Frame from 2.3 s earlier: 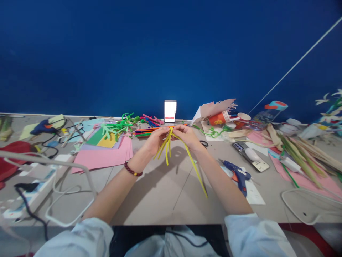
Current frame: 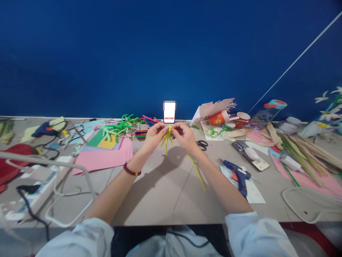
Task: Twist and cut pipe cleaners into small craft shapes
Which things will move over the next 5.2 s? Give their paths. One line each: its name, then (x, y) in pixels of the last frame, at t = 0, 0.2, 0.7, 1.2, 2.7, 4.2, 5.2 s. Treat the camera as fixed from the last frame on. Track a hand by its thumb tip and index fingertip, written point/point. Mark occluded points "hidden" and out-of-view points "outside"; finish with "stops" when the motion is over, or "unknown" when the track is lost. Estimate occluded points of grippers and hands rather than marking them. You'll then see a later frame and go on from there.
left hand: (169, 128)/(168, 128) (168, 127)/(165, 127) (168, 130)/(169, 129) (168, 131)/(170, 131) (174, 134)/(172, 133) (174, 133)/(171, 136) (175, 136)/(172, 139)

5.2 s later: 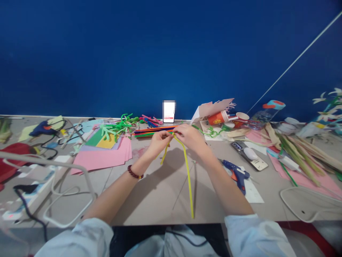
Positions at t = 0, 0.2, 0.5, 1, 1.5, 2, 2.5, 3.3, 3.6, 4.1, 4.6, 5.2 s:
right hand: (177, 133)/(173, 134) (174, 134)/(173, 137) (174, 132)/(171, 135) (172, 130)/(173, 130) (172, 131)/(173, 131) (170, 131)/(173, 132) (173, 133)/(175, 134) (171, 129)/(172, 130) (170, 130)/(171, 131) (172, 129)/(173, 129) (173, 129)/(172, 130) (175, 131)/(173, 130)

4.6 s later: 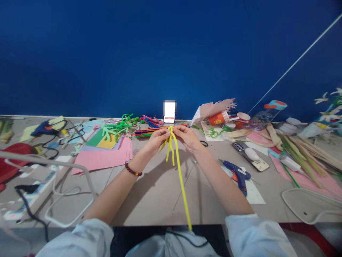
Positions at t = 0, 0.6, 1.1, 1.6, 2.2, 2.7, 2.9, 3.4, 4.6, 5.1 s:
yellow pipe cleaner craft: (172, 133) (173, 133) (172, 134) (173, 133) (173, 133) (176, 138) (177, 140) (171, 133) stops
left hand: (172, 133)/(170, 136) (173, 134)/(171, 137) (173, 133)/(171, 135) (174, 134)/(171, 137) (172, 132)/(170, 135) (177, 137)/(173, 141) (177, 139)/(174, 142) (173, 133)/(172, 135) (174, 136)/(171, 137) (172, 134)/(169, 136)
right hand: (174, 130)/(173, 130) (176, 131)/(174, 130) (175, 130)/(173, 131) (175, 132)/(174, 131) (178, 125)/(176, 125) (179, 133)/(175, 134) (180, 135)/(175, 137) (177, 131)/(175, 131) (173, 132)/(174, 135) (173, 133)/(174, 132)

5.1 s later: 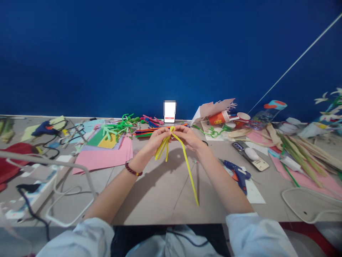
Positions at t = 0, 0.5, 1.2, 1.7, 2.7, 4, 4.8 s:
right hand: (173, 133)/(174, 131) (173, 130)/(175, 130) (179, 127)/(179, 129) (176, 130)/(174, 132) (173, 133)/(174, 132) (171, 137)/(173, 137) (172, 135)/(174, 134)

